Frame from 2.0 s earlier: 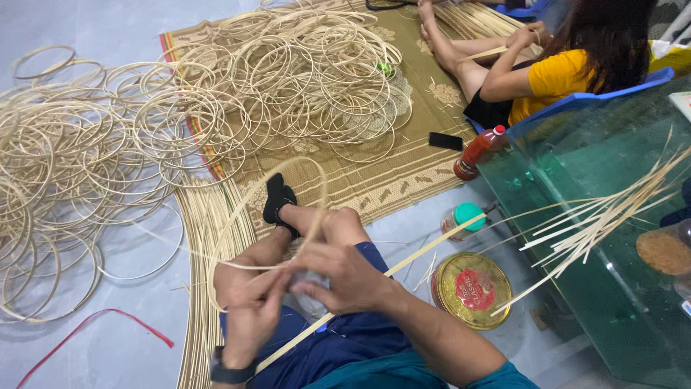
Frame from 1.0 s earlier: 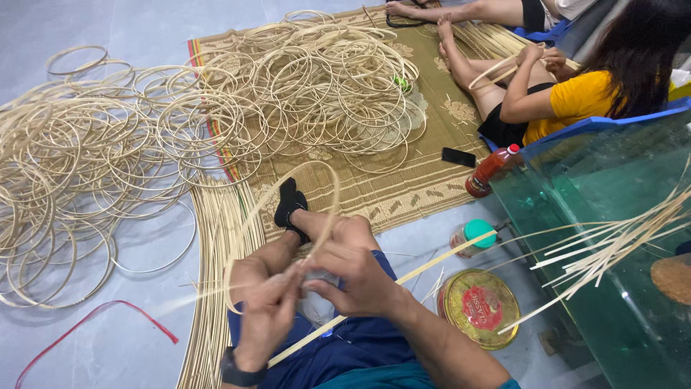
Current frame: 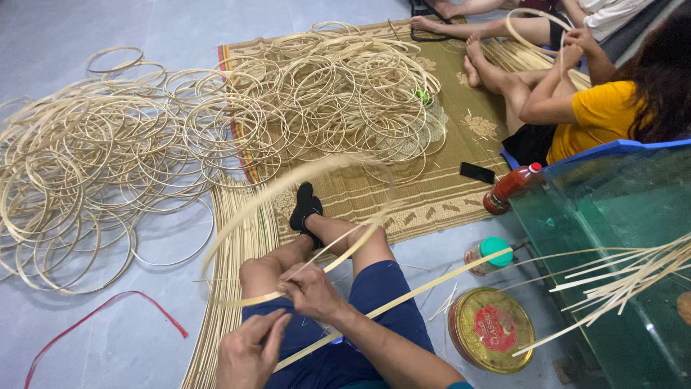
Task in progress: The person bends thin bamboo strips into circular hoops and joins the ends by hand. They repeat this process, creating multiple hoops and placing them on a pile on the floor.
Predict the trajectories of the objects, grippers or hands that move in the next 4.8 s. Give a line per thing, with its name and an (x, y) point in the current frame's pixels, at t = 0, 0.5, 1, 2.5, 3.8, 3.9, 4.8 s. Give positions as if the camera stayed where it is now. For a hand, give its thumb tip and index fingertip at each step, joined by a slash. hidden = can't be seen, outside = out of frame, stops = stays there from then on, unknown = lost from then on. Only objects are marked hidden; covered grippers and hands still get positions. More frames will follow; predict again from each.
bamboo hoop: (297, 229) (337, 349) (194, 314) (216, 278) (409, 261) (406, 263) (391, 305)
thin bamboo binding strip: (329, 246) (298, 249) (303, 284) (323, 235) (349, 173) (337, 203) (319, 260)
left hand: (279, 316)/(276, 304) (302, 296)/(303, 290) (290, 277)/(298, 274) (326, 285)/(332, 293) (325, 263)/(325, 268) (333, 267)/(333, 272) (309, 246)/(325, 272)
right hand: (282, 287)/(281, 284) (300, 270)/(310, 272) (309, 287)/(302, 278) (328, 273)/(320, 269) (319, 206)/(316, 215) (327, 200)/(325, 207) (323, 277)/(317, 227)

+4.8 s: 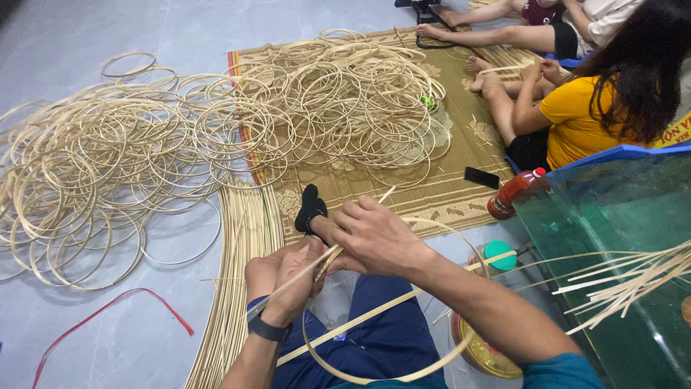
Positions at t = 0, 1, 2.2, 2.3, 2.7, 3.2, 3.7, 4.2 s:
bamboo hoop: (394, 300) (383, 304) (330, 229) (329, 215) (332, 238) (334, 293) hidden hidden
flat bamboo hoop strip: (383, 308) (383, 308) (383, 308) (383, 308) (383, 308) (383, 308) (383, 308) (347, 286)
thin bamboo binding strip: (324, 256) (335, 225) hidden hidden hidden hidden hidden hidden
left hand: (314, 242)/(330, 269) (308, 247)/(313, 274) (230, 243)/(249, 257) (226, 236)/(246, 248) (236, 237)/(252, 251) (243, 254)/(261, 270) (274, 300)/(278, 300) (305, 322)/(309, 314)
right hand: (328, 272)/(323, 223) (355, 233)/(386, 231) (442, 211)/(413, 217) (433, 210)/(406, 211) (428, 201)/(404, 206) (395, 215)/(388, 231) (410, 200)/(404, 197) (477, 226)/(469, 224)

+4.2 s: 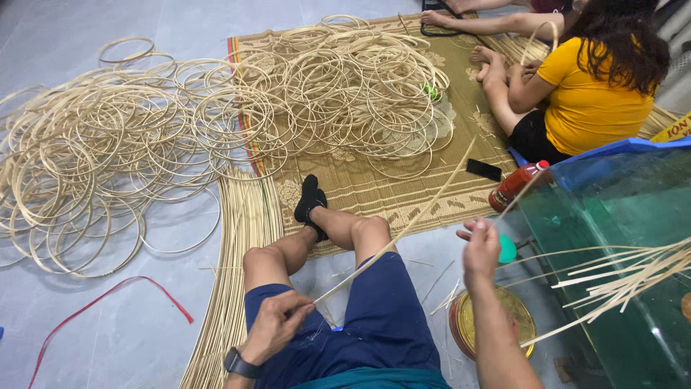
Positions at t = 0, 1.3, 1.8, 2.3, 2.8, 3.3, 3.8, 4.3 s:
flat bamboo hoop strip: (351, 277) (305, 338) (288, 294) (280, 290) (276, 291) (305, 275) (318, 194) (284, 198)
thin bamboo binding strip: (510, 207) (374, 248) (344, 290) (338, 293) (341, 296) (340, 264) (340, 240) (332, 244)
left hand: (308, 309)/(311, 302) (143, 237)/(153, 247) (298, 243)/(299, 257) (303, 256)/(305, 263) (299, 262)/(306, 266) (299, 259)/(305, 269) (302, 242)/(310, 235) (289, 240)/(297, 237)
right hand: (483, 218)/(475, 215) (395, 212)/(379, 195) (352, 250)/(321, 252) (360, 250)/(323, 254) (355, 254)/(315, 259) (358, 257)/(336, 232) (362, 247)/(364, 250) (373, 257)/(378, 258)

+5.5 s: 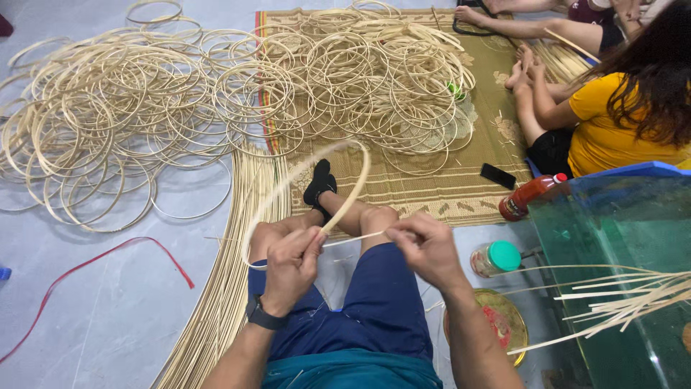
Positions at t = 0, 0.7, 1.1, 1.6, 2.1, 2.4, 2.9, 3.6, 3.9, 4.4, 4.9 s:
flat bamboo hoop strip: (306, 203) (320, 173) (345, 184) (354, 203) (372, 226) (355, 239) (369, 248) (342, 230) (397, 258) (327, 226) (405, 259)
thin bamboo binding strip: (354, 239) (352, 226) (340, 236) (341, 244) (340, 248) (330, 224) (367, 230) (311, 307) (360, 274) (325, 291) (288, 310)
left hand: (323, 236)/(324, 233) (331, 231)/(334, 222) (334, 239)/(341, 231) (336, 244)/(342, 242) (341, 261)/(349, 257) (352, 270)/(356, 277) (366, 296)/(369, 302) (331, 257)/(339, 255) (367, 304)/(371, 307) (334, 270)/(338, 271) (369, 303)/(373, 305)
right hand: (391, 233)/(394, 230) (366, 233)/(368, 230) (351, 238)/(352, 239) (352, 246)/(353, 243) (371, 249)/(376, 245) (346, 254)/(351, 247) (361, 234)/(358, 233) (342, 295)/(340, 292) (353, 246)/(348, 251) (340, 271)/(334, 264) (343, 271)/(342, 274)

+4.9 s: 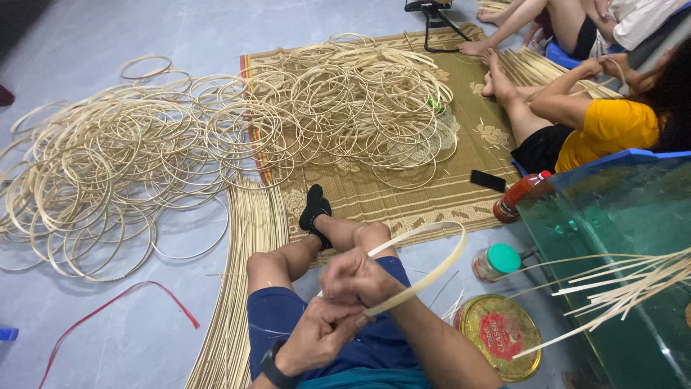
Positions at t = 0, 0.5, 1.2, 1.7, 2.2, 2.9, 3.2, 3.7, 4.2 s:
flat bamboo hoop strip: (392, 270) (325, 230) (323, 222) (345, 347) (272, 305) (239, 322) (237, 325) (224, 325) (228, 323)
thin bamboo binding strip: (283, 332) (287, 277) (316, 259) (309, 287) (309, 281) (322, 328) (323, 332) (322, 320) (325, 321)
left hand: (361, 317)/(365, 319) (306, 283)/(307, 263) (289, 309)/(285, 298) (303, 296)/(303, 290) (298, 279)/(301, 277) (320, 281)/(325, 277) (315, 271)/(316, 283) (317, 273)/(319, 286) (321, 275)/(324, 286)
right hand: (334, 288)/(334, 292) (322, 294)/(321, 291) (284, 283)/(282, 283) (309, 270)/(310, 271) (321, 276)/(314, 275) (324, 275)/(331, 276) (320, 279)/(324, 281) (324, 284)/(327, 286) (326, 283)/(330, 285)

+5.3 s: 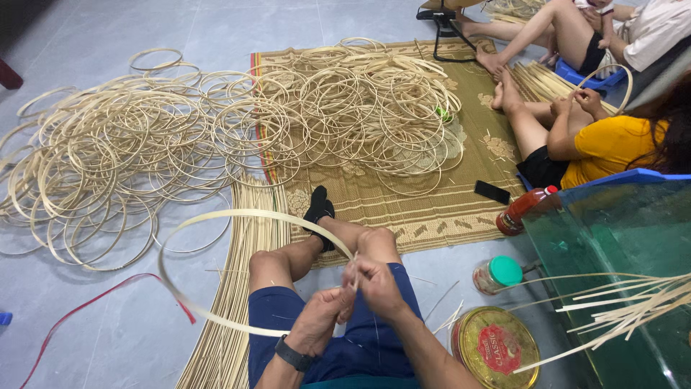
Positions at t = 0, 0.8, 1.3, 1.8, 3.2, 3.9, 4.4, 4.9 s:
flat bamboo hoop strip: (259, 272) (424, 281) (397, 295) (391, 307) (364, 256) (333, 206) (320, 221) (326, 113)
thin bamboo binding strip: (354, 272) (344, 257) (332, 260) (332, 261) hidden hidden hidden hidden
left hand: (353, 291)/(351, 311) (336, 268)/(338, 280) (326, 263)/(331, 265) (325, 228)/(329, 273) (274, 224)/(282, 251) (233, 230)/(254, 245) (230, 249)/(249, 268) (230, 310)/(234, 304)
right hand: (348, 271)/(348, 283) (340, 238)/(345, 249) (338, 286)/(345, 256) (335, 265)/(350, 247) (441, 188)/(427, 202) (434, 223)/(409, 223) (406, 244)/(387, 247) (391, 215)/(388, 207)

